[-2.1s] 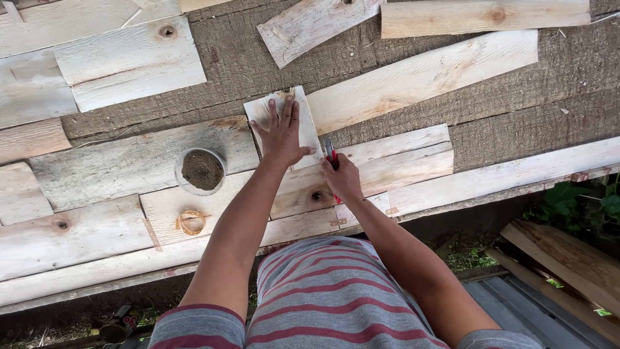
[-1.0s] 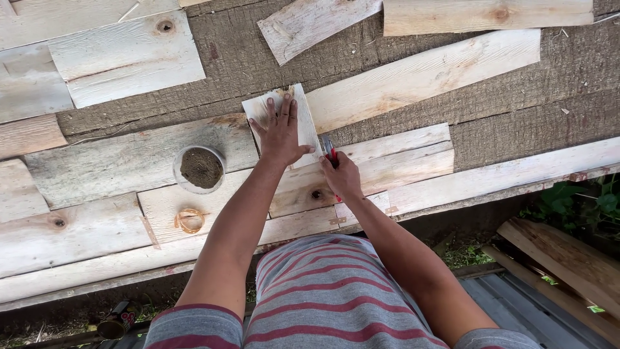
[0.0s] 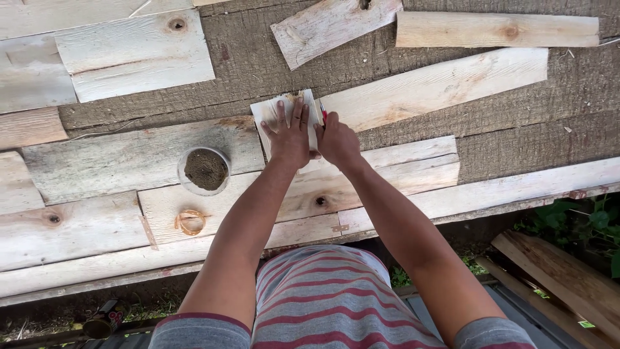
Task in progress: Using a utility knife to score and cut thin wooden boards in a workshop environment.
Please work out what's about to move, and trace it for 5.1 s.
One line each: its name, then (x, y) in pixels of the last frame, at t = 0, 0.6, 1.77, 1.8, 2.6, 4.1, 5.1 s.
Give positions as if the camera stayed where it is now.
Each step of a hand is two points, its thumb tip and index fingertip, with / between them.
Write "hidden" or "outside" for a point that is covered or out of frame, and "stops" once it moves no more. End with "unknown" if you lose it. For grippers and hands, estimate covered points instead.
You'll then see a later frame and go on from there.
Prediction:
red utility knife: (325, 119) (319, 114) (321, 118) (321, 118) (329, 152) (331, 160) (319, 116)
right hand: (315, 125)/(328, 127) (313, 122)/(323, 123) (314, 123)/(325, 125) (313, 123)/(325, 125) (324, 163)/(333, 163) (326, 170)/(336, 170) (312, 122)/(323, 123)

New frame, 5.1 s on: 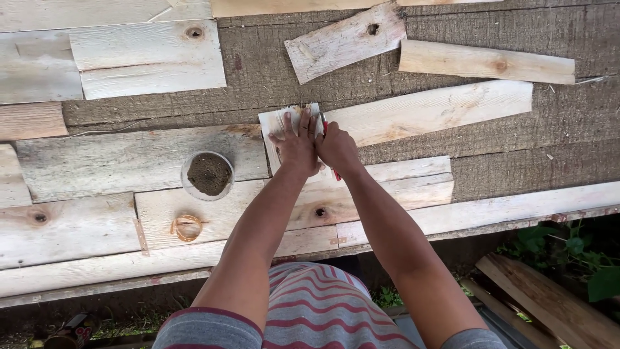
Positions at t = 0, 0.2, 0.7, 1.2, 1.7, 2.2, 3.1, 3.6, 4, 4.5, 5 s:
red utility knife: (326, 130) (326, 128) (326, 126) (330, 150) (333, 170) (330, 131) (332, 154) (335, 171) (325, 126) (329, 147) (332, 159)
right hand: (319, 135)/(329, 137) (319, 134)/(329, 136) (319, 132)/(329, 134) (324, 159)/(334, 159) (329, 180)/(337, 180) (324, 137)/(333, 139) (327, 163)/(335, 163) (331, 176)/(339, 177) (320, 134)/(330, 135) (324, 157)/(332, 158) (325, 169)/(332, 169)

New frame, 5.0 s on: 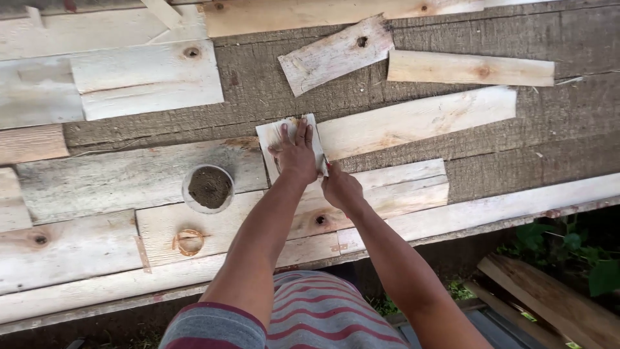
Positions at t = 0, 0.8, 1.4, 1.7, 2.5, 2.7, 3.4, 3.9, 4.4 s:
red utility knife: (330, 168) (347, 177) (354, 178) (390, 179) (324, 162) (314, 123) (347, 39) (393, 160) (386, 167)
square white board with a long knot: (292, 154) (293, 156) (308, 151) (363, 129) (363, 129) (363, 129) (363, 129) (366, 131) (363, 137)
small pale wood offcut: hidden hidden hidden (314, 150) (295, 141) (288, 103) outside stops
left hand: (316, 175)/(309, 128) (322, 168)/(304, 127) (289, 156)/(269, 136) (287, 152)/(284, 138) (288, 148)/(283, 140) (279, 110)/(275, 101) (282, 39)/(279, 28) (335, 148)/(329, 139) (328, 145)/(328, 137)
right hand: (324, 177)/(331, 177) (336, 180)/(347, 182) (339, 174)/(350, 172) (386, 165)/(393, 169) (308, 157)/(319, 155) (295, 118)/(309, 115) (329, 31)/(341, 25) (381, 152)/(390, 153) (372, 158)/(379, 157)

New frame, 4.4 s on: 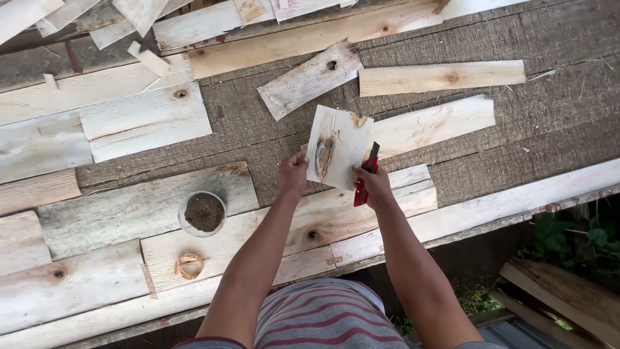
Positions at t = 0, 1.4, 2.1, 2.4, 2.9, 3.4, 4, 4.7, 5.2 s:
red utility knife: (366, 174) (385, 171) (355, 190) (352, 191) (335, 187) (328, 189) (310, 162) (293, 136) (287, 129)
square white board with a long knot: (338, 147) (375, 65) stops
long pale wooden board: (405, 134) (399, 142) (358, 165) (354, 166) (333, 165) (313, 166) (311, 161) (296, 135) (288, 126)
left hand: (309, 158)/(309, 152) (315, 154)/(318, 153) (302, 199)/(292, 174) (298, 206)/(298, 182) (276, 195)/(272, 167) (280, 204)/(275, 185) (279, 191)/(262, 174) (262, 176)/(242, 162) (257, 174)/(235, 159)
right hand: (351, 167)/(358, 165) (372, 164)/(383, 158) (340, 188)/(347, 184) (337, 189)/(343, 184) (320, 186)/(330, 179) (312, 188)/(321, 180) (310, 182)/(301, 145) (297, 158)/(281, 124) (290, 151)/(275, 115)

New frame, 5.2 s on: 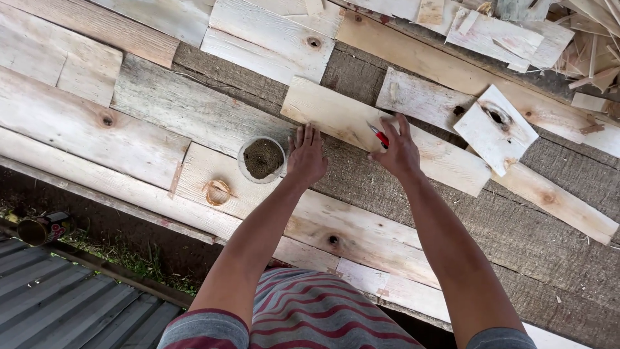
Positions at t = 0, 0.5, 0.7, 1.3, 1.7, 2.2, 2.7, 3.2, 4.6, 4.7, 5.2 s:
red utility knife: (382, 139) (375, 140) (375, 141) (386, 147) (418, 173) (409, 135) (436, 137) (479, 174) (468, 139) (472, 141) (530, 184)
square white board with a long knot: (496, 129) (496, 129) (496, 129) (496, 129) (496, 129) (496, 129) (496, 129) (496, 129) (562, 198) (562, 199) (574, 228)
long pale wooden board: (386, 137) (378, 134) (377, 135) (389, 145) (421, 170) (428, 170) (439, 165) (437, 166) (456, 169) stops
whitish board with a knot hole: (424, 100) (424, 100) (424, 100) (424, 100) (424, 100) (424, 100) (424, 100) (424, 100) (513, 154) (514, 156) (558, 199)
narrow tan board with a knot: (540, 191) (540, 191) (540, 191) (540, 191) (540, 191) (540, 191) (540, 191) (540, 191) (589, 230) (586, 230) (604, 264)
left hand: (327, 156)/(317, 130) (325, 158)/(312, 130) (324, 159)/(311, 129) (330, 165)/(322, 134) (346, 176)/(346, 156) (349, 141)/(341, 110) (395, 132)/(390, 104) (436, 168)/(440, 139) (402, 186)/(433, 150) (411, 193)/(444, 161) (407, 176)/(433, 154)
right hand: (369, 158)/(380, 119) (363, 156)/(371, 118) (365, 158)/(370, 120) (377, 165)/(383, 127) (407, 189)/(418, 153) (397, 140)/(409, 122) (422, 122)/(432, 122) (469, 157)/(485, 158) (460, 148)/(474, 125) (464, 150)/(477, 130) (520, 188)/(538, 185)

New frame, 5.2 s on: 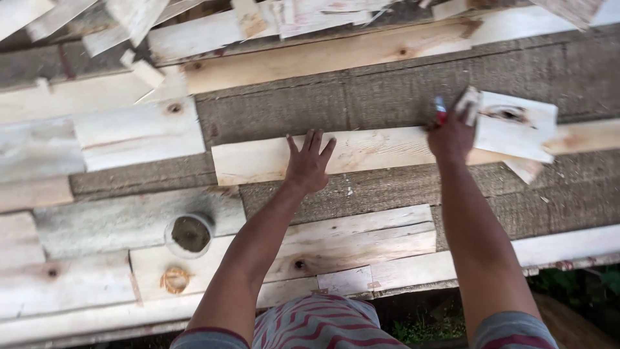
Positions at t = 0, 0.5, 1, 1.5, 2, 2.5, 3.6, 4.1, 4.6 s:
red utility knife: (441, 113) (413, 141) (419, 114) (418, 103) (418, 102) (419, 105) (216, 149) (206, 149) (205, 136)
long pale wooden board: (339, 153) (305, 139) (311, 102) (310, 95) (308, 93) stops
left hand: (322, 174)/(333, 141) (303, 163)/(308, 128) (311, 123)/(319, 89) (292, 120)/(277, 86) (284, 119)/(268, 89) (284, 121)/(267, 91) (120, 159)/(94, 150) (126, 161)/(96, 151) (127, 158)/(87, 144)
right hand: (434, 123)/(450, 110) (406, 124)/(427, 121) (409, 98)/(433, 91) (405, 91)/(429, 85) (402, 90)/(429, 86) (403, 92)/(435, 90) (200, 148)/(209, 139) (193, 150)/(198, 142) (193, 139)/(196, 128)

